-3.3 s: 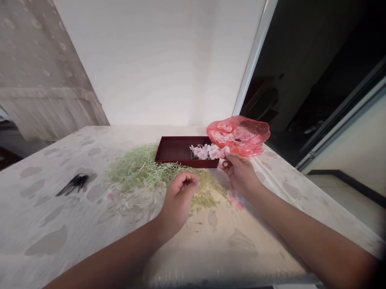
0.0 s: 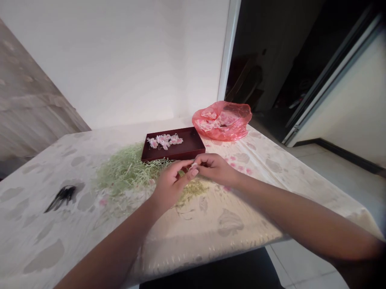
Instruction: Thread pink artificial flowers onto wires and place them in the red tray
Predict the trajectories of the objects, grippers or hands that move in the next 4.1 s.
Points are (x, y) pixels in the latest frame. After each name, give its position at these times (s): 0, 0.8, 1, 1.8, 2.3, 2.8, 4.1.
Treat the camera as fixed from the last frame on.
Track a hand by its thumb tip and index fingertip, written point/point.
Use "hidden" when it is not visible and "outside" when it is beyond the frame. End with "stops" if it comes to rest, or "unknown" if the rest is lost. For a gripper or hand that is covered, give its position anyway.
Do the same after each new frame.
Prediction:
pink artificial flower: (194, 167) (189, 171) (190, 168) (189, 171) (182, 172) (183, 171) (187, 169)
pink flower petal layer: (211, 149) (214, 150) (214, 145) (190, 168) hidden hidden hidden
left hand: (193, 172)/(193, 164) (185, 174)/(194, 173) (186, 174)/(194, 171) (189, 176)/(190, 175) (181, 176)/(183, 166) (182, 173)/(183, 168) (191, 172)/(188, 171)
right hand: (192, 170)/(197, 172) (218, 152)/(224, 152) (214, 142)/(217, 146) (193, 167)/(194, 168) (198, 166)/(196, 167) (197, 166)/(197, 167) (192, 166)/(193, 167)

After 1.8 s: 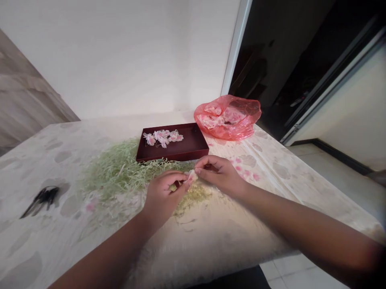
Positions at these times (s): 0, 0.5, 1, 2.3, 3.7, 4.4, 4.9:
pink artificial flower: (192, 176) (183, 176) (184, 175) (189, 172) (189, 168) stops
left hand: (191, 181)/(192, 180) (181, 180)/(185, 169) (183, 177)/(184, 171) (193, 176)/(189, 174) (193, 172)/(189, 173) (192, 174)/(190, 174) (187, 170)/(188, 170)

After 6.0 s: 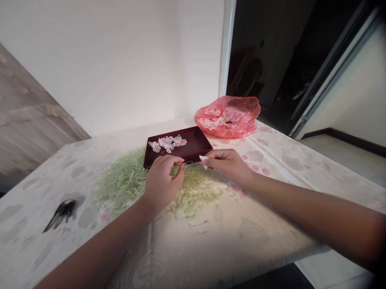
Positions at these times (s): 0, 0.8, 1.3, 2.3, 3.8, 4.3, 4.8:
pink artificial flower: (204, 161) (202, 163) (205, 162) (199, 179) (204, 184) (204, 185) (200, 187)
thin green wire stem: (182, 164) (180, 156) (188, 159) (191, 184) (198, 190) stops
left hand: (182, 167)/(184, 163) (183, 159)/(184, 159) (187, 158)/(181, 161) (192, 184)/(193, 195) (200, 192)/(204, 199) (201, 194)/(205, 201) (198, 193)/(195, 208)
right hand: (202, 160)/(206, 166) (201, 162)/(203, 168) (201, 161)/(204, 167) (196, 181)/(201, 188) (202, 188)/(211, 191) (203, 189)/(210, 191) (200, 190)/(206, 193)

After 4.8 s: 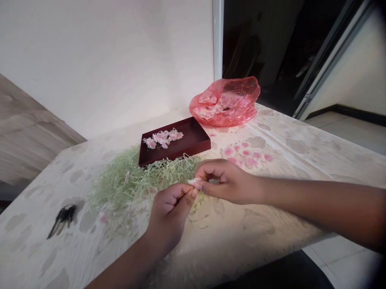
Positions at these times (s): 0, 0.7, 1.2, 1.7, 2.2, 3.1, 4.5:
pink artificial flower: (196, 183) (201, 167) (202, 169) (227, 203) stops
thin green wire stem: (194, 189) (190, 177) (192, 184) hidden hidden hidden hidden
pink artificial flower: hidden hidden hidden hidden hidden (216, 148) (226, 150)
left hand: (195, 190)/(193, 205) (187, 190)/(189, 176) (190, 187)/(194, 185) (212, 211)/(218, 214) (213, 216)/(218, 217) (207, 206)/(212, 210) (199, 199)/(205, 200)
right hand: (196, 187)/(203, 189) (196, 169)/(206, 174) (203, 152)/(212, 160) (226, 154)/(222, 156) (224, 159)/(220, 163) (216, 149)/(214, 151) (228, 146)/(226, 147)

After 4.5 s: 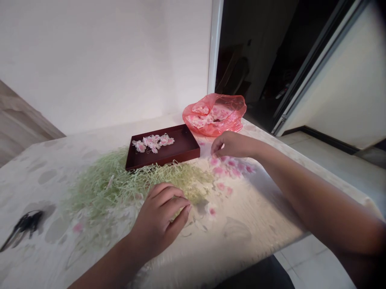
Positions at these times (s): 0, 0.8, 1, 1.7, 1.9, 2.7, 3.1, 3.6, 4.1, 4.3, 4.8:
pink artificial flower: (214, 160) (184, 181) (181, 186) (180, 182) (187, 175) (182, 191) (184, 192) (180, 188) (179, 187) (180, 189) (180, 190)
left hand: (185, 207)/(191, 209) (181, 193)/(180, 181) (180, 189)/(180, 190) (176, 187)/(168, 190) (173, 186)/(162, 184) (181, 190)/(175, 186) (187, 199)/(177, 187) (182, 193)/(174, 184) (182, 191)/(173, 185) (183, 193)/(176, 186) (182, 194)/(176, 187)
right hand: (216, 156)/(214, 157) (188, 190)/(189, 188) (187, 197)/(187, 195) (183, 183)/(184, 179) (188, 174)/(190, 175) (180, 189)/(182, 187) (180, 191)/(181, 188) (181, 183)/(181, 180) (181, 189)/(184, 190) (181, 189)/(183, 188) (181, 196)/(187, 191)

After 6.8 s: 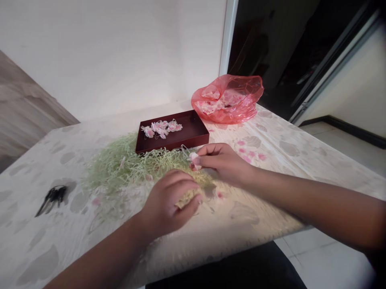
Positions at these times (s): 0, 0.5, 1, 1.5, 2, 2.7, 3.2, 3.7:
pink artificial flower: (195, 161) (193, 164) (193, 165) (192, 167) (192, 169) (195, 169) (190, 174) (197, 162)
thin green wire stem: (202, 201) (202, 189) (187, 169) (186, 168) (187, 170) (189, 171) (185, 178) (185, 173)
left hand: (199, 194)/(202, 190) (197, 187)/(201, 189) (185, 168)/(185, 176) (185, 170)/(183, 178) (187, 171)/(186, 181) (187, 171)/(186, 180) (188, 175)/(186, 185) (189, 179)/(182, 165)
right hand: (192, 162)/(195, 163) (190, 166)/(191, 165) (188, 165)/(194, 171) (188, 168)/(193, 170) (190, 172)/(194, 174) (193, 170)/(196, 174) (190, 176)/(194, 180) (191, 159)/(198, 162)

